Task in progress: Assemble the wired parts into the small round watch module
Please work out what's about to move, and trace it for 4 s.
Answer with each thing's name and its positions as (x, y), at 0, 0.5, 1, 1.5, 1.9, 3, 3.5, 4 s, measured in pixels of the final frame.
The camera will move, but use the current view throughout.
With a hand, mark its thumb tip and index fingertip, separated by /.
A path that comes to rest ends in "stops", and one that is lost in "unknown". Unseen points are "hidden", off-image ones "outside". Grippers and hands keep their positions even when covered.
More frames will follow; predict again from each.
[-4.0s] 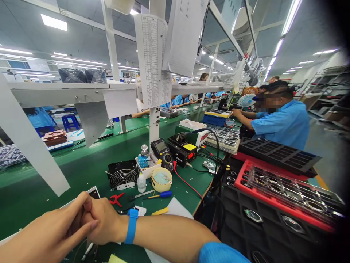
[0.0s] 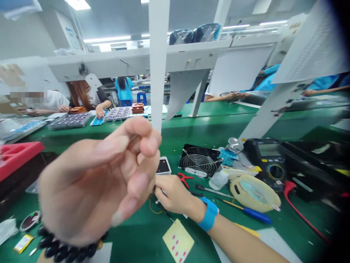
small white strip: hidden hidden (154, 181) (156, 192) (158, 201) hidden hidden hidden
black tweezers: (167, 214) (167, 214) (167, 214) (163, 214) (161, 217) hidden hidden hidden
left hand: (131, 132)/(151, 133) (172, 165)/(172, 163) (150, 189)/(154, 186) (150, 205)/(156, 204) (145, 207)/(151, 209) unknown
right hand: (157, 188)/(149, 193) (160, 176)/(153, 182) (162, 176)/(154, 180) (163, 175)/(154, 179) (160, 195)/(154, 194) unknown

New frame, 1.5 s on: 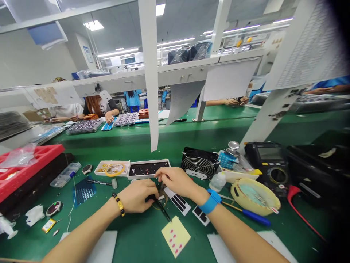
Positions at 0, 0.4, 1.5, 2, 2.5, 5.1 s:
small white strip: (157, 190) (158, 198) hidden hidden hidden hidden
right hand: (163, 175)/(156, 178) (161, 193)/(156, 191) unknown

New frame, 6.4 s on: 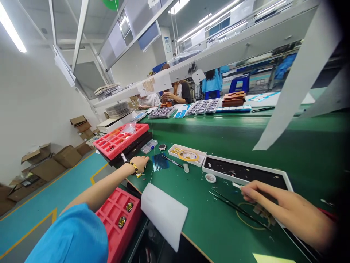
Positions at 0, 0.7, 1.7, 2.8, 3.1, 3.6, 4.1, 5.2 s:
round watch module: (152, 166) (178, 169) (247, 177) (245, 181) stops
small white strip: (237, 186) (225, 222) (228, 221) stops
left hand: (144, 169)/(148, 162) (175, 178)/(181, 160) (247, 190)/(253, 171) (243, 190)/(252, 174) (245, 192)/(253, 174) (245, 192)/(252, 175) (247, 192)/(253, 175) (249, 195)/(247, 175)
right hand: (245, 185)/(245, 199) (228, 216)/(230, 215) (258, 184)/(263, 186) (254, 191)/(263, 193) (255, 190)/(262, 192) (255, 190)/(261, 191) (258, 190)/(262, 191) (263, 193)/(256, 183)

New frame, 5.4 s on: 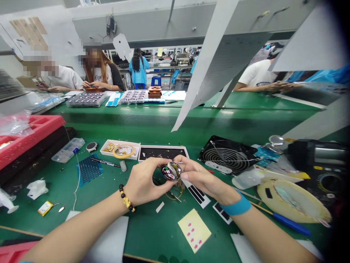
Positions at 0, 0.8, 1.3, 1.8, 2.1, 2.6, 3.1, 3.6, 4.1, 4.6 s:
round watch module: (171, 172) (171, 170) (171, 170) (170, 170) (170, 170) stops
left hand: (173, 178)/(170, 161) (167, 174)/(172, 167) (167, 174)/(172, 167) (166, 173)/(171, 165) (166, 173)/(171, 165) (167, 172)/(172, 163) (166, 172)/(173, 166) (165, 170)/(170, 159) (167, 173)/(173, 159) (166, 173)/(173, 161)
right hand: (182, 176)/(176, 166) (178, 166)/(174, 166) (177, 167)/(173, 166) (177, 167)/(174, 165) (176, 167)/(174, 166) (177, 166)/(172, 164) (176, 165)/(174, 165) (177, 162)/(171, 160) (180, 160)/(172, 162) (179, 161)/(172, 163)

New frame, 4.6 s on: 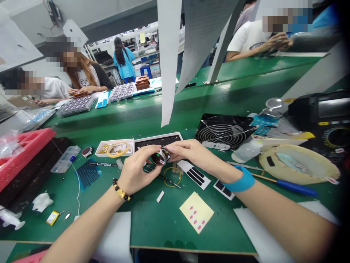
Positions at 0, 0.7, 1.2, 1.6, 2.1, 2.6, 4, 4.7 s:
right hand: (167, 148)/(162, 152) (167, 148)/(164, 153) (166, 149)/(170, 155) (167, 150)/(168, 156) (167, 152)/(169, 157) (164, 152)/(170, 159) (166, 154)/(167, 159) (166, 154)/(166, 159)

